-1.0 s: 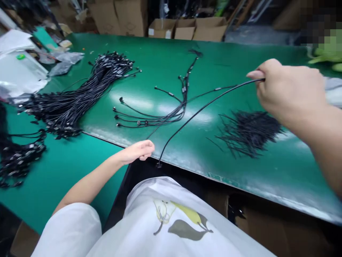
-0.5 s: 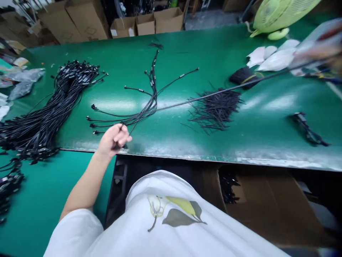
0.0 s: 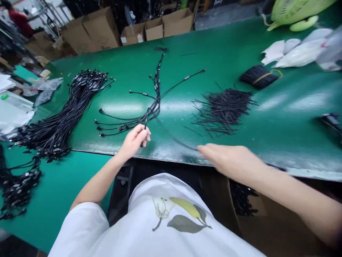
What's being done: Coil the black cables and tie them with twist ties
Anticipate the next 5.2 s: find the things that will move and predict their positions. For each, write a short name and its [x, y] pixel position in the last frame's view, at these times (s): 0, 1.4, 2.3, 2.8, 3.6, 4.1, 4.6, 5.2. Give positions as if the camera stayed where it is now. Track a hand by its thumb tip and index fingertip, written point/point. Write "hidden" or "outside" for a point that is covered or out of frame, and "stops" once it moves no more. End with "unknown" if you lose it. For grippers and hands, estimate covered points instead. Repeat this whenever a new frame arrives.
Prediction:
black cable: [174, 138] [165, 141] [168, 139] [174, 141] [171, 149] [178, 156] [178, 154] [174, 154]
left hand: [147, 133]/[149, 136] [158, 144]/[162, 150] [170, 146]/[170, 150] [168, 144]/[171, 151] [179, 157]/[178, 162] [175, 160]/[177, 168] [172, 150]/[176, 164] [180, 150]/[174, 160]

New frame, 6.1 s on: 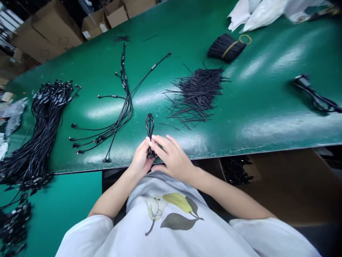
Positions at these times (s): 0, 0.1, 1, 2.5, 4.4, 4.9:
black cable: [150, 136] [149, 134] [156, 157] [153, 144] hidden hidden
left hand: [151, 134]/[154, 140] [150, 135]/[153, 139] [155, 161]/[159, 164] [150, 152]/[154, 158] unknown
right hand: [154, 162]/[152, 136] [152, 159]/[147, 141] [168, 134]/[167, 146] [205, 106]/[203, 107] unknown

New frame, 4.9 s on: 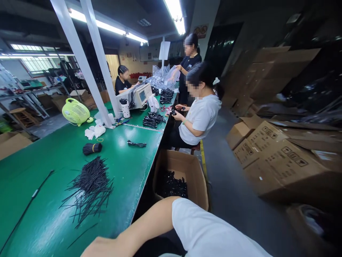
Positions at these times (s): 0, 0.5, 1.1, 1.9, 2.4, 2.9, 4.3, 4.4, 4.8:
black cable: hidden outside [108, 249] [130, 174] [138, 149] stops

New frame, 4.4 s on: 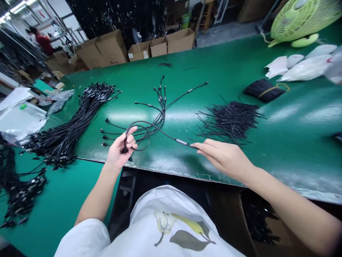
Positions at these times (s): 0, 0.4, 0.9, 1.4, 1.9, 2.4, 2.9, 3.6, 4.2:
black cable: [150, 125] [149, 121] [169, 150] [170, 156] [177, 167] hidden hidden [191, 165] [192, 148]
black twist tie: hidden hidden hidden hidden hidden hidden hidden [256, 108] [193, 158]
left hand: [126, 133]/[134, 127] [122, 128]/[129, 120] [166, 154]/[166, 161] [173, 159]/[173, 166] [174, 163]/[178, 178] [181, 169]/[176, 177] [196, 180]/[187, 185] [188, 169]/[186, 176] [192, 153]/[195, 154]
right hand: [200, 151]/[193, 145] [202, 147]/[195, 140] [170, 150]/[172, 140] [176, 144]/[170, 148] [186, 137]/[174, 148] [183, 172]/[175, 165] [193, 181]/[194, 181] [258, 112]/[250, 110] [195, 160]/[191, 160]

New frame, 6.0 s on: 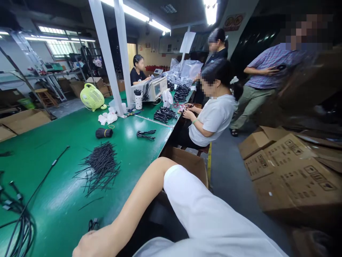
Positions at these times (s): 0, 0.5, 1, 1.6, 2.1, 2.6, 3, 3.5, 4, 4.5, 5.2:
black cable: hidden [86, 228] [57, 254] [45, 254] [69, 237] [71, 235] [108, 191] [140, 138] [120, 154] stops
black twist tie: hidden hidden [70, 254] [65, 256] [85, 236] [103, 209] [113, 194] hidden hidden hidden hidden

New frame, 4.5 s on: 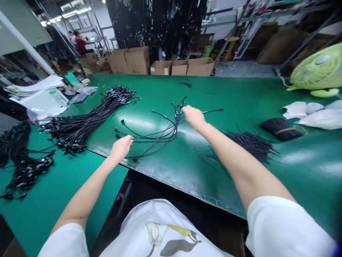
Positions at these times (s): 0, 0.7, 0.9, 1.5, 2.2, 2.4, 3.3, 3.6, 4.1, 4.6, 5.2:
black cable: [166, 134] [156, 95] [170, 113] [197, 166] [185, 155] [191, 168] [189, 170] [190, 179] [202, 183] [197, 200] [200, 191]
left hand: [134, 141]/[134, 140] [119, 129]/[119, 133] [120, 139]/[118, 140] [185, 166]/[188, 172] [178, 152]/[181, 150] [191, 170]/[191, 175] [189, 173]/[191, 171] [195, 188]/[194, 191] [202, 182]/[200, 194] [208, 192]/[205, 199] [201, 182]/[202, 194]
right hand: [183, 115]/[179, 115] [185, 69]/[186, 71] [208, 100]/[209, 97] [202, 161]/[204, 161] [199, 196]/[201, 199] [193, 172]/[195, 176] [200, 159]/[190, 161] [195, 164]/[187, 170] [212, 160]/[199, 161] [201, 196]/[205, 194] [214, 191]/[212, 188]

